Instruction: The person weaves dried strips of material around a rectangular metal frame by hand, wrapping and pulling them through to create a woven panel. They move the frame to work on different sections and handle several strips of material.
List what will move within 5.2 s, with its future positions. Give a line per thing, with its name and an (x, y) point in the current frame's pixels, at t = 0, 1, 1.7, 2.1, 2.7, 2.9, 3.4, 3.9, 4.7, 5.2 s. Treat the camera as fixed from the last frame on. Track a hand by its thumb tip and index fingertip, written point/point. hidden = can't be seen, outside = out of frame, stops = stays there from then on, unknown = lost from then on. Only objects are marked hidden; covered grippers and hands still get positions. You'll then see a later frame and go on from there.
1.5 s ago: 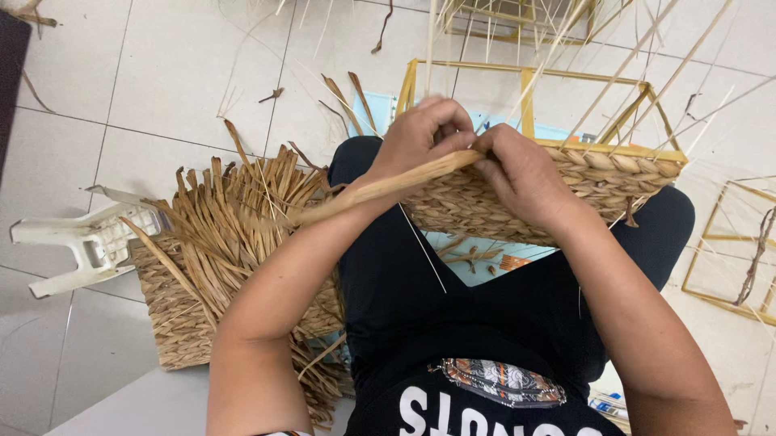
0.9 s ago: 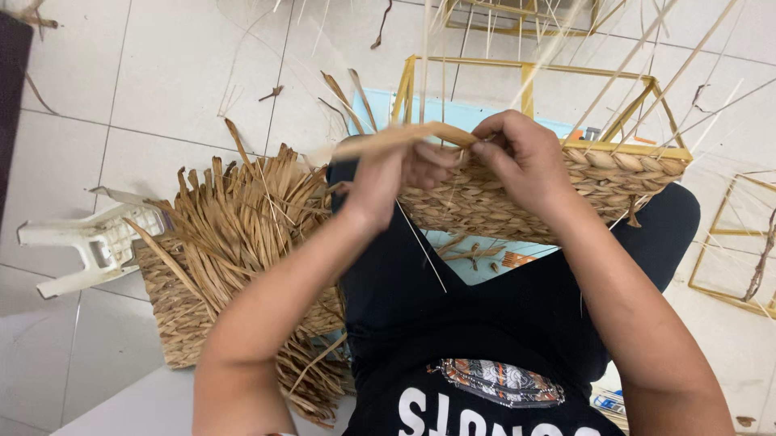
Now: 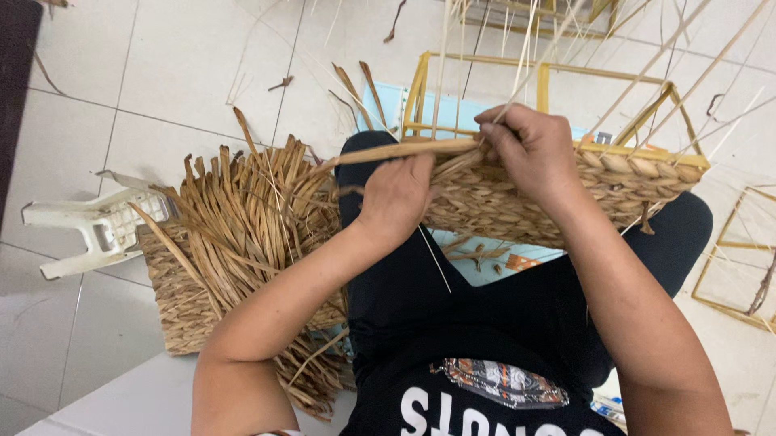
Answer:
long wide dried strip: (400, 150) (392, 147) (425, 178) (432, 170) (434, 137) (302, 175) (348, 127) (313, 75) (278, 109) (383, 194)
thin dark-tipped dried strip: (446, 168) (387, 128) (364, 142) (344, 167) (354, 164) (357, 163) (366, 161) (426, 162) (364, 140) (332, 105)
left hand: (439, 188)/(432, 164) (454, 196)/(461, 184) (451, 193)/(459, 193) (431, 135)/(434, 124) (416, 133)/(416, 124) (420, 138)/(406, 132) (274, 120)/(256, 91) (419, 172)/(413, 171) (415, 153)/(419, 130) (385, 137)/(379, 134)
right hand: (486, 126)/(480, 122) (462, 138)/(469, 130) (455, 142)/(462, 135) (465, 138)/(464, 130) (463, 121)/(461, 115) (468, 121)/(479, 116) (433, 146)/(444, 140) (440, 140)/(447, 134) (429, 132)/(435, 130) (429, 139)/(429, 134)

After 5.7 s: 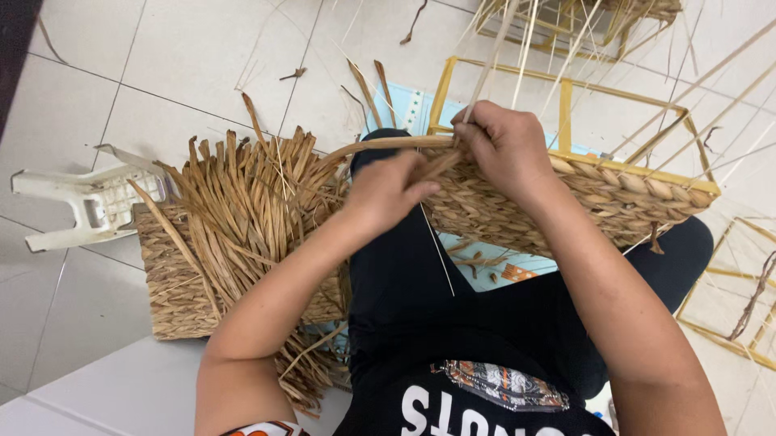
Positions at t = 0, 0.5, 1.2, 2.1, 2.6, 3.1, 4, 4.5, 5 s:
long wide dried strip: (430, 168) (423, 140) (432, 183) (388, 193) (385, 205) (389, 206) (397, 191) (388, 195) (387, 193)
thin dark-tipped dried strip: (370, 144) (365, 129) (359, 108) (340, 172) (364, 188) (412, 270) (416, 129) (407, 117) (369, 125)
left hand: (434, 188)/(420, 171) (423, 133)/(404, 129) (427, 195)/(422, 179) (442, 147)/(433, 136) (438, 142)/(451, 143) (430, 147)/(446, 139) (410, 117)/(415, 106) (389, 107)/(391, 93) (326, 102)/(338, 105)
right hand: (458, 128)/(460, 126) (464, 128)/(472, 126) (441, 137)/(449, 134) (442, 161)/(439, 154) (435, 165)/(439, 164) (435, 167)/(437, 155) (466, 156)/(452, 130) (461, 149)/(452, 128) (448, 127)/(444, 111)

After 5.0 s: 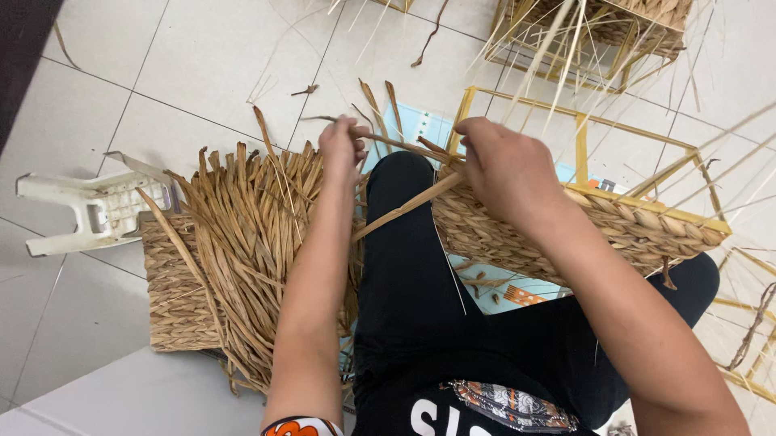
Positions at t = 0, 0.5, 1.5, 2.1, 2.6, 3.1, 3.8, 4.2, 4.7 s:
long wide dried strip: (406, 207) (422, 195) (392, 93) (468, 124) (465, 112) (505, 79) (307, 79) (358, 139) (340, 115)
thin dark-tipped dried strip: (388, 142) (382, 141) (471, 232) (486, 215) (493, 213) (489, 196) (491, 211) (466, 227) (476, 203)
left hand: (345, 117)/(355, 121) (396, 204)/(397, 197) (443, 152)/(433, 142) (446, 149)/(450, 144) (450, 148)/(460, 142) (453, 149)/(460, 143) (449, 153)/(450, 145) (448, 171)/(455, 155) (464, 158)/(466, 151)
right hand: (468, 148)/(465, 133) (428, 139)/(435, 134) (471, 181)/(469, 182) (499, 137)/(490, 134) (461, 134)/(473, 82) (489, 122)/(479, 110) (482, 156)/(471, 144) (463, 184)/(454, 171) (475, 152)/(478, 142)

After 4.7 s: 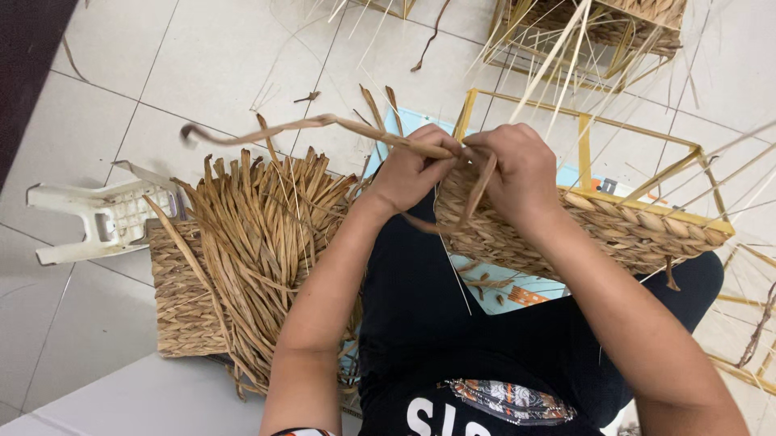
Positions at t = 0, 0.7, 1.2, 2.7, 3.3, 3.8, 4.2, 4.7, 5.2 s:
woven basket on yellow metal frame: (578, 200) (572, 199) (578, 197) (569, 195) (568, 199) (556, 202) (523, 201) (539, 209) (528, 205)
long wide dried strip: (333, 121) (357, 183) (350, 197) (408, 191) (397, 236) (416, 219) stops
thin dark-tipped dried strip: (470, 206) (452, 134) (456, 135) (441, 102) (410, 145) (382, 184) (382, 184) hidden hidden
bunch of thin pale sticks: (709, 163) (709, 163) (709, 163) (709, 163) (709, 163) (709, 163) (709, 163) (656, 240) (500, 223)
left hand: (457, 161)/(459, 154) (449, 161)/(445, 161) (448, 160)/(442, 164) (444, 146)/(444, 143) (431, 155)/(423, 156) (323, 210)/(319, 208) (575, 285)/(595, 277) (537, 208)/(552, 199) (534, 216)/(556, 198)
right hand: (467, 156)/(469, 146) (467, 142)/(476, 117) (456, 158)/(461, 119) (461, 149)/(470, 104) (470, 166)/(462, 136) (697, 232)/(708, 224) (641, 214)/(646, 211) (614, 239)/(625, 222) (578, 244)/(572, 221)

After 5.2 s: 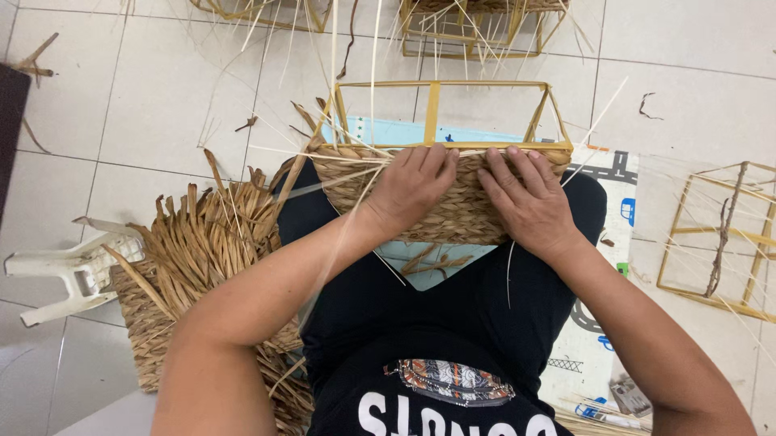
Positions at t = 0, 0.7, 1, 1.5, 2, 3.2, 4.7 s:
woven basket on yellow metal frame: (436, 163) (441, 163) (441, 162) (444, 165) (445, 170) (452, 169) (464, 164)
bunch of thin pale sticks: (364, 173) (357, 212) (365, 229) (384, 215) (439, 169) (450, 131) (378, 143)
left hand: (442, 172)/(454, 150) (428, 190)/(441, 154) (434, 194)/(445, 157) (439, 171)/(436, 153) (434, 182)/(428, 180) (475, 227)/(483, 213) (375, 147)/(376, 146)
right hand: (497, 190)/(483, 169) (444, 189)/(468, 144) (443, 182)/(469, 135) (492, 131)/(485, 107) (460, 140)/(459, 137) (475, 77)/(465, 70) (505, 121)/(513, 105)

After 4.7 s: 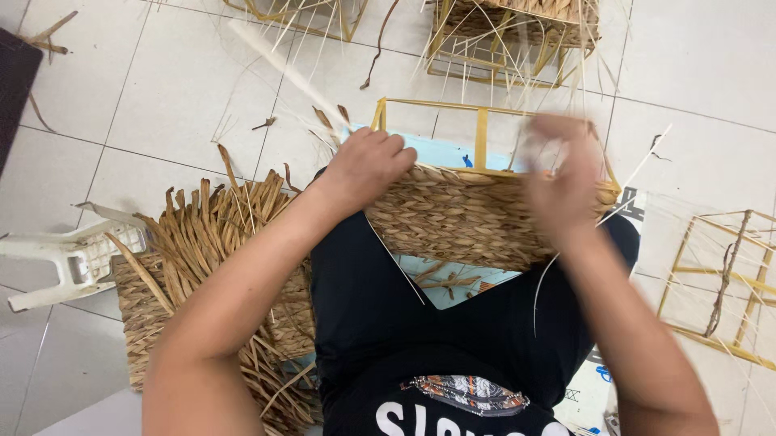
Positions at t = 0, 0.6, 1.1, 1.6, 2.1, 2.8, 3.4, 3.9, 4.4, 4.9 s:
bunch of thin pale sticks: (418, 163) (304, 206) (300, 219) (306, 211) (380, 162) (387, 152) (381, 159) (380, 161) (384, 138) (404, 82)
left hand: (399, 163)/(400, 162) (382, 187)/(392, 167) (383, 176)/(388, 156) (381, 174)/(385, 157) (375, 173)/(371, 172) (387, 163)/(383, 165) (382, 172)/(373, 174) (382, 176)/(372, 177) (377, 182)/(371, 181) (373, 200)/(364, 182)
right hand: (531, 152)/(541, 138) (433, 223)/(425, 197) (413, 224)/(410, 183) (397, 217)/(410, 166) (387, 217)/(404, 165) (406, 151)/(388, 141) (395, 151)/(388, 144) (401, 141)/(397, 143) (405, 124)/(410, 125) (426, 66)/(419, 50)

